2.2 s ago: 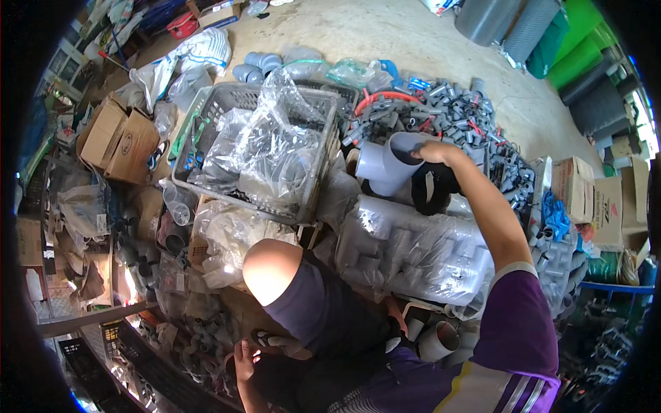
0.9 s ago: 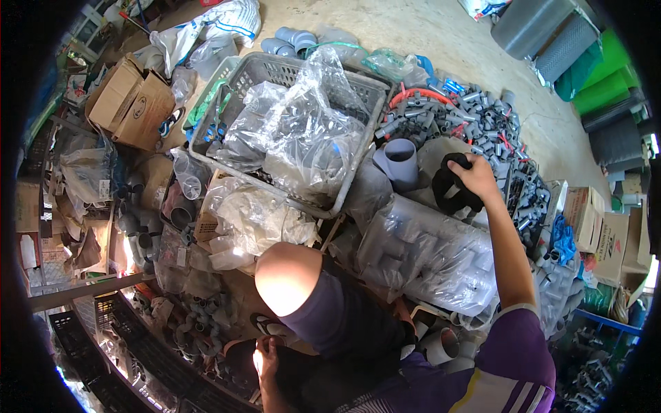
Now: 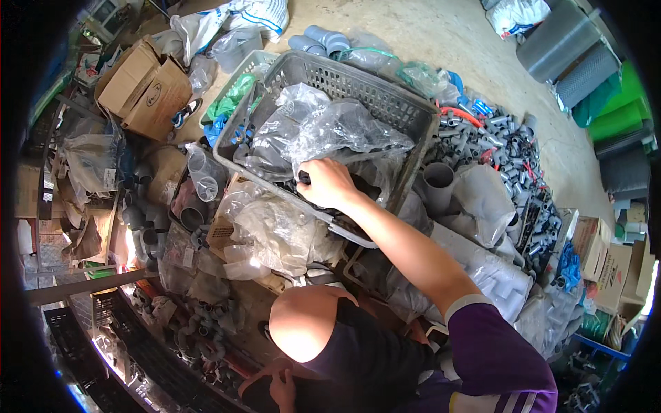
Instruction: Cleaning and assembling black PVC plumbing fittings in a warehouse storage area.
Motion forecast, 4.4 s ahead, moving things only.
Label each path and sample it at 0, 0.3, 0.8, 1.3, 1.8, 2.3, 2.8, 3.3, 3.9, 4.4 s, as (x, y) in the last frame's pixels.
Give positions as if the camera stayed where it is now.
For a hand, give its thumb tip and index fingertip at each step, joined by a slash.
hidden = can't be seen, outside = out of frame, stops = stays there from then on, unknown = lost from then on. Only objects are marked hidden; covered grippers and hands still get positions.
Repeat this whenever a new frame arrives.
black cloth rag: (356, 191) (383, 170) (384, 173) (340, 278) outside (194, 403) (201, 412) (177, 391) (189, 404) (189, 403)
black compression pipe fitting: hidden hidden (359, 143) (278, 227) outside outside outside outside outside outside
clear plastic bag of fittings: (349, 142) (340, 155) (341, 159) (247, 342) stops
left hand: (288, 370)/(281, 372) (291, 369)/(285, 369) (291, 377)/(285, 375) (251, 376)/(241, 364) outside outside outside outside outside outside
right hand: (303, 185)/(310, 180) (367, 134)/(376, 135) (368, 157)/(378, 143) (307, 266)/(311, 222) outside/(162, 407) outside/(190, 400) outside/(189, 408) (181, 398)/(160, 383) outside/(174, 395) (175, 400)/(172, 391)

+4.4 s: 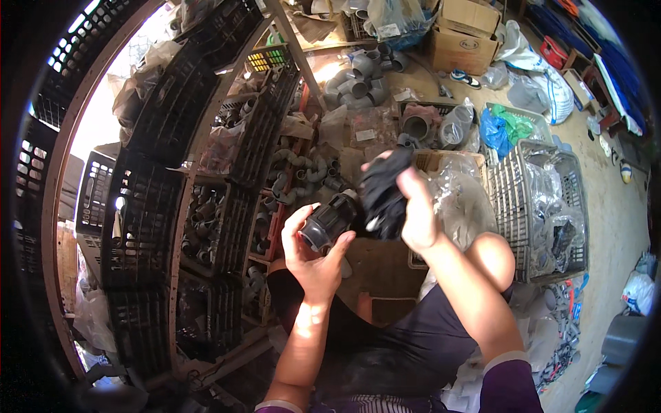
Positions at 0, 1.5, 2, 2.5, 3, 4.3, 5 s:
black cloth rag: (384, 193) (382, 200) (378, 207) (380, 209) (380, 236) (393, 204) (398, 200)
black compression pipe fitting: (332, 220) (350, 232) (349, 234) (342, 232) (352, 238) (345, 234) (358, 241)
left hand: (355, 232)/(312, 206) (367, 244)/(338, 227) (359, 245)/(348, 228) (359, 244)/(334, 226) (357, 253)/(344, 235) (359, 252)/(329, 241) (371, 258)/(341, 224)
right hand: (395, 174)/(375, 165) (366, 199)/(368, 186) (360, 221)/(368, 204) (380, 219)/(374, 194) (387, 245)/(379, 225) (385, 200)/(377, 181) (381, 186)/(387, 181)

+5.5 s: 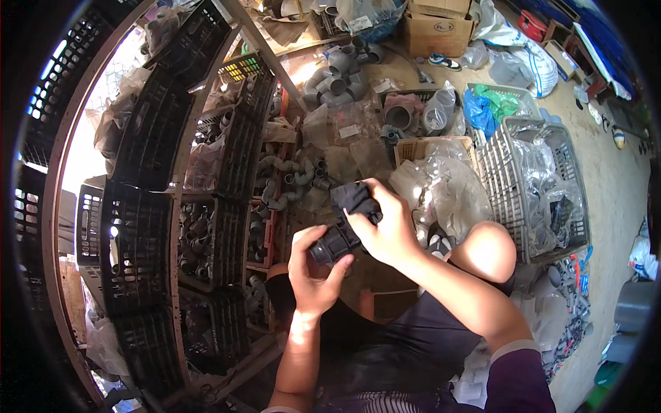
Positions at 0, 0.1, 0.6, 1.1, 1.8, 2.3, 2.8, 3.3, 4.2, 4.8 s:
black cloth rag: (354, 199) (358, 193) (353, 219) (338, 252) (363, 225) (376, 212) (354, 239) (340, 212) (346, 214) (363, 203)
black compression pipe fitting: (336, 243) (351, 251) (319, 238) (276, 217) (329, 230) (333, 235) (318, 232) (327, 236) (310, 224) (308, 230)
left hand: (351, 259)/(323, 230) (360, 266)/(342, 240) (340, 246)/(303, 222) (267, 228)/(253, 210) (344, 246)/(313, 220) (353, 253)/(313, 231) (332, 242)/(301, 241) (348, 245)/(308, 245) (330, 239)/(291, 229) (326, 251)/(286, 238)
right hand: (350, 207)/(352, 192) (350, 200)/(355, 191) (357, 223)/(355, 195) (346, 259)/(346, 244) (343, 208)/(347, 197) (392, 190)/(370, 167) (357, 212)/(343, 179) (344, 222)/(336, 194) (343, 231)/(328, 215) (360, 214)/(347, 202)

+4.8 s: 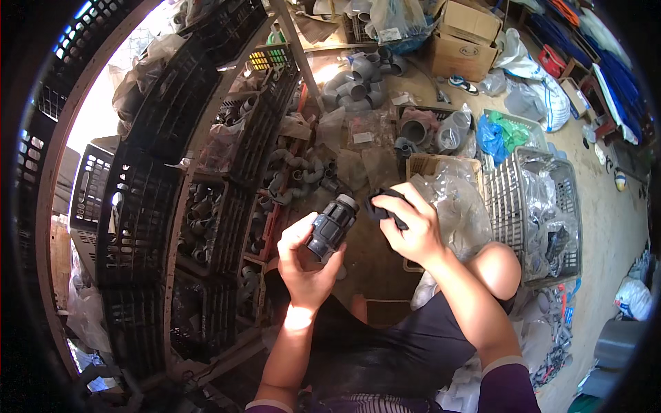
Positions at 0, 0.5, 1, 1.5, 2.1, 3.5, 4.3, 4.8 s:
black cloth rag: (387, 208) (376, 223) (381, 239) (450, 221) (383, 233) (398, 250) (399, 242) (390, 247)
black compression pipe fitting: (332, 226) (335, 229) (341, 240) (350, 238) (343, 242) (357, 265) (357, 255) (363, 259)
left hand: (345, 249)/(310, 231) (340, 249)/(323, 232) (337, 260)/(333, 235) (339, 257)/(334, 229) (354, 260)/(330, 225) (358, 289)/(356, 245) (359, 279)/(345, 245) (366, 281)/(368, 254)
right hand: (382, 218)/(373, 204) (374, 232)/(365, 217) (367, 248)/(353, 223) (388, 229)/(385, 223) (374, 250)/(365, 228) (386, 263)/(379, 254) (381, 253)/(377, 239) (390, 254)/(387, 242)

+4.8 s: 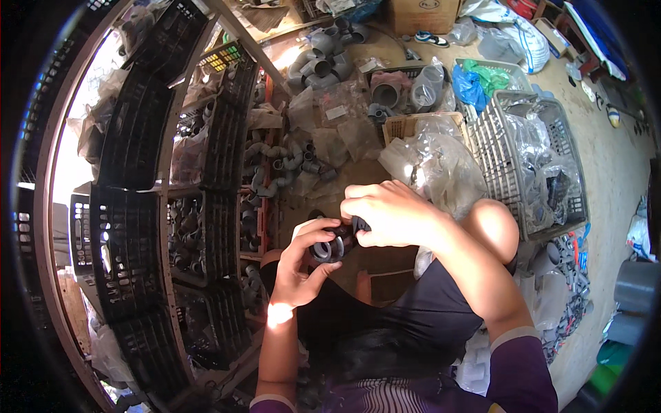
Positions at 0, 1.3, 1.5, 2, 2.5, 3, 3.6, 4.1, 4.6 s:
black cloth rag: (362, 225) (388, 206) (372, 202) (351, 209) (369, 208) (349, 218) (347, 215) (364, 228) (357, 239)
black compression pipe fitting: (332, 245) (320, 225) (318, 229) (313, 233) (310, 232) (310, 231) (313, 234) stops
left hand: (342, 267)/(334, 238) (330, 255)/(292, 234) (331, 258)/(293, 236) (322, 256)/(309, 244) (312, 263)/(295, 255) (315, 261)/(302, 254) (313, 263)/(310, 257) (319, 262)/(293, 249) (324, 262)/(298, 247)
right hand: (362, 233)/(357, 220) (362, 190)/(358, 174) (352, 207)/(348, 193) (348, 224)/(338, 212) (347, 220)/(353, 202) (347, 235)/(330, 220) (349, 235)/(332, 223) (347, 194)/(341, 190) (339, 206)/(324, 201)

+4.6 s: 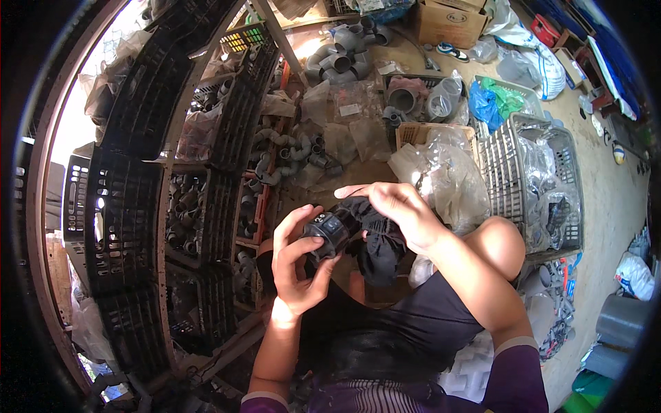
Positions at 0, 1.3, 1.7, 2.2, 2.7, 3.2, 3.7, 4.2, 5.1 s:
black cloth rag: (377, 237) (376, 207) (387, 217) (373, 218) (377, 217) (373, 227) (379, 209) (380, 216) (393, 203)
left hand: (340, 257)/(320, 238) (352, 241)/(316, 211) (339, 239)/(324, 215) (348, 247)/(332, 217) (349, 246)/(332, 215) (355, 251)/(339, 218) (356, 242)/(339, 212) (353, 241)/(335, 211) (356, 249)/(323, 211)
right hand: (364, 202)/(348, 195) (365, 208)/(359, 186) (372, 191)/(374, 176) (356, 230)/(358, 209) (361, 229)/(359, 213) (365, 233)/(368, 221) (381, 214)/(379, 201) (369, 227)/(365, 213) (368, 194)/(373, 185)

